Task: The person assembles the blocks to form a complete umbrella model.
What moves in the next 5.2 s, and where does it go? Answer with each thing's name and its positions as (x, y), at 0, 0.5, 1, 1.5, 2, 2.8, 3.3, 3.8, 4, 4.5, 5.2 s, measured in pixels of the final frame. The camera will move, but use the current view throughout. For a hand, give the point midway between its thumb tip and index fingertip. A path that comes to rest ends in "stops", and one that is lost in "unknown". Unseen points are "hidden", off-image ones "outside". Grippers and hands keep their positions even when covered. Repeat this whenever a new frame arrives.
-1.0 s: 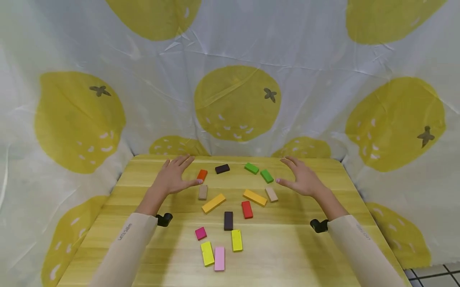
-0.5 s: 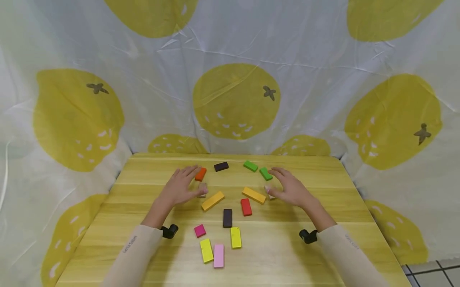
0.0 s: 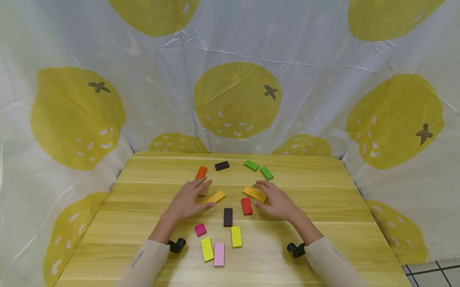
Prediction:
red block: (247, 206) (247, 206) (246, 206) (242, 204) (239, 202) stops
left hand: (208, 193) (215, 204) (218, 208) (217, 211) (222, 215) (225, 217) (228, 217) (231, 217) (231, 216) (231, 214) (232, 208)
right hand: (249, 195) (245, 207) (243, 208) (239, 205) (235, 203) stops

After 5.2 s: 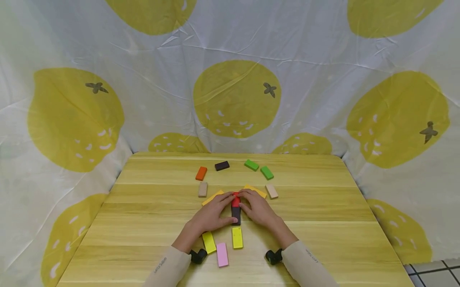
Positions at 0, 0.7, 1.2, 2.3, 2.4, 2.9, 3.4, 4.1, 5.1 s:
right hand: (233, 201) (233, 201) (233, 201) (237, 220) (236, 224) (232, 237) (231, 237) (231, 234) (232, 233)

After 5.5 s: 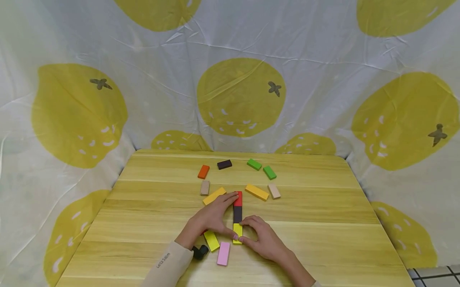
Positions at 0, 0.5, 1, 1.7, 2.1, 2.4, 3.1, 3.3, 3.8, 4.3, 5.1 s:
long amber block: (257, 192) (257, 192) (257, 192) (256, 192) (255, 189) (251, 188) stops
right hand: (233, 233) (235, 232) (245, 205) (250, 194) (248, 191) (244, 189) (241, 189) (241, 189) (241, 189) (236, 200) (235, 207)

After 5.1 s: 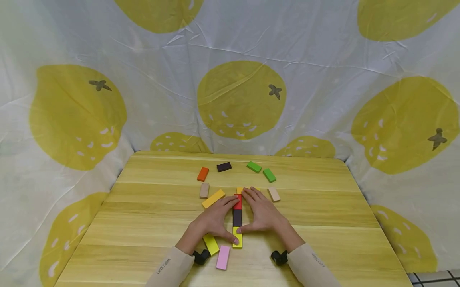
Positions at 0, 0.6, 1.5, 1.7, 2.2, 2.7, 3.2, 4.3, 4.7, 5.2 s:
long amber block: (213, 199) (213, 199) (215, 198) (215, 198) (218, 192) (223, 190) stops

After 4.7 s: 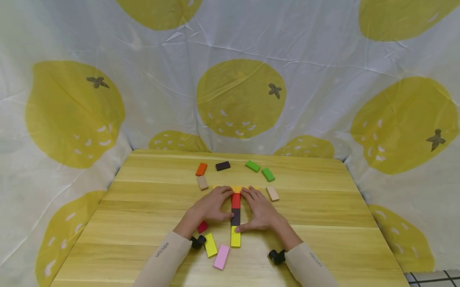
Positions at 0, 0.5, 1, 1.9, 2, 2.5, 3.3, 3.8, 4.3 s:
plain wooden block: (272, 193) (272, 193) (272, 193) (272, 193) (272, 193) (272, 193) (273, 193) (267, 190) (264, 187)
left hand: (229, 204) (230, 205) (235, 213) unknown
right hand: (233, 210) (234, 204) (238, 202) (240, 202) (240, 202) (251, 197) (265, 195) (260, 190) (258, 188)

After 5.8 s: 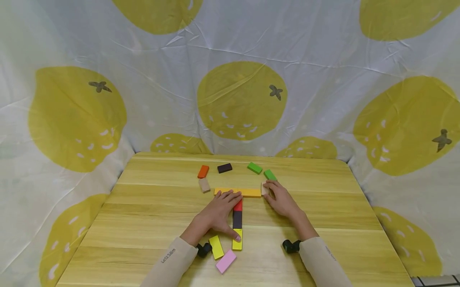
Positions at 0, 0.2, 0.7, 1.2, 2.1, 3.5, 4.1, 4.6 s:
green block: (270, 175) (270, 175) (270, 176) (266, 176) (259, 175) stops
right hand: (259, 190) (259, 188) (263, 179) (259, 178) (253, 181) stops

